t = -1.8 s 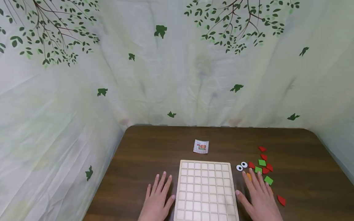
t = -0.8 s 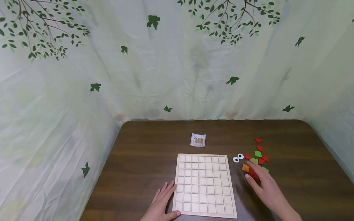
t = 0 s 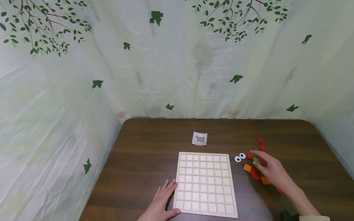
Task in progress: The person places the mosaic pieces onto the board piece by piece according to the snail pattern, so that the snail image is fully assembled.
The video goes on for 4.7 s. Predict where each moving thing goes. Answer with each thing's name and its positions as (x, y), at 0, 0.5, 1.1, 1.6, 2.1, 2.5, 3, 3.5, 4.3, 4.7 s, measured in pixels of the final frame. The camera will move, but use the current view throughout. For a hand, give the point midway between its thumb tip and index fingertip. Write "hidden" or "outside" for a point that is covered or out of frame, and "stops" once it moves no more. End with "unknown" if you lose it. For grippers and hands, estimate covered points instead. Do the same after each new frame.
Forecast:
red quarter-circle tile: (249, 157) (249, 157) (248, 155) (248, 155) (249, 156) (244, 156) (225, 155) (206, 163) (196, 169) (195, 171)
right hand: (246, 158) (243, 155) (242, 157) (241, 158) (243, 159) (237, 158) (220, 157) (202, 165) (190, 169) (190, 170)

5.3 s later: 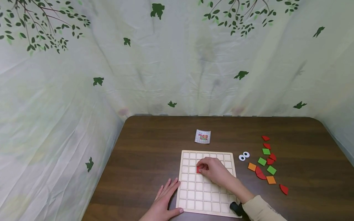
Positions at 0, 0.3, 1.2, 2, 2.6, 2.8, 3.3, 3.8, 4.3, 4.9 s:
red quarter-circle tile: (259, 170) (259, 170) (259, 170) (259, 170) (259, 170) (259, 170) (258, 169) (257, 171) (258, 172) (242, 170)
right hand: (193, 169) (193, 169) (213, 169) (245, 166) (250, 168) (250, 168) (249, 168) (250, 172) (251, 173) (236, 171)

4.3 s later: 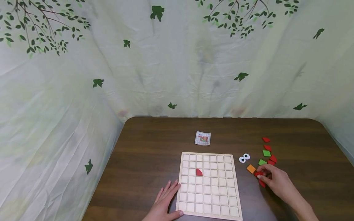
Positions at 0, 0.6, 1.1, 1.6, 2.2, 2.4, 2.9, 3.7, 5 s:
red quarter-circle tile: (258, 174) (242, 172) (220, 170) (202, 168) (193, 170) stops
right hand: (252, 175) (236, 173) (216, 171) (198, 169) (188, 170) (187, 170) (190, 171) (208, 168) (235, 158)

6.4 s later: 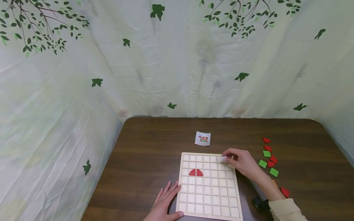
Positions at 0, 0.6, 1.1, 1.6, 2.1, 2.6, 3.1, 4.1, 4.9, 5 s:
round white eye tile: (224, 160) (206, 165) (200, 165) stops
round white eye tile: (248, 160) (248, 160) (248, 160) (248, 160) (248, 160) (248, 160) (248, 160) (245, 163) (229, 161) (226, 161)
right hand: (218, 159) (200, 165) (195, 164) (194, 164) (196, 163) (214, 162) (233, 158) (235, 163) (221, 160) (218, 160)

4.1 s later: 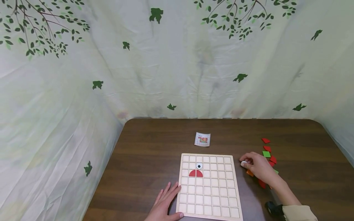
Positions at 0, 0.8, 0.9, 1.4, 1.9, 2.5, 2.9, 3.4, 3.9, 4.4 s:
round white eye tile: (244, 163) (228, 161) (225, 161) (210, 163) (198, 166) (193, 165) stops
right hand: (235, 163) (220, 161) (218, 161) (203, 162) (192, 165) (186, 164) (186, 164) (190, 162) (211, 165) (234, 168)

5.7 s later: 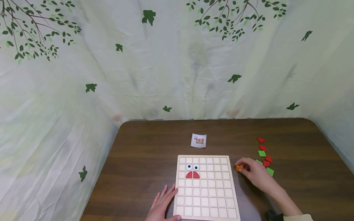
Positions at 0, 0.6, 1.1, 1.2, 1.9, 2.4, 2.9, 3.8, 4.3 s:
orange square tile: (239, 168) (223, 166) (212, 174) stops
green square tile: (259, 162) (259, 162) (259, 162) (259, 162) (259, 162) (259, 162) (259, 162) (258, 163) (251, 163)
right hand: (232, 169) (217, 167) (206, 173) (205, 174) (205, 175) (217, 174) (239, 170) (248, 164) (241, 163)

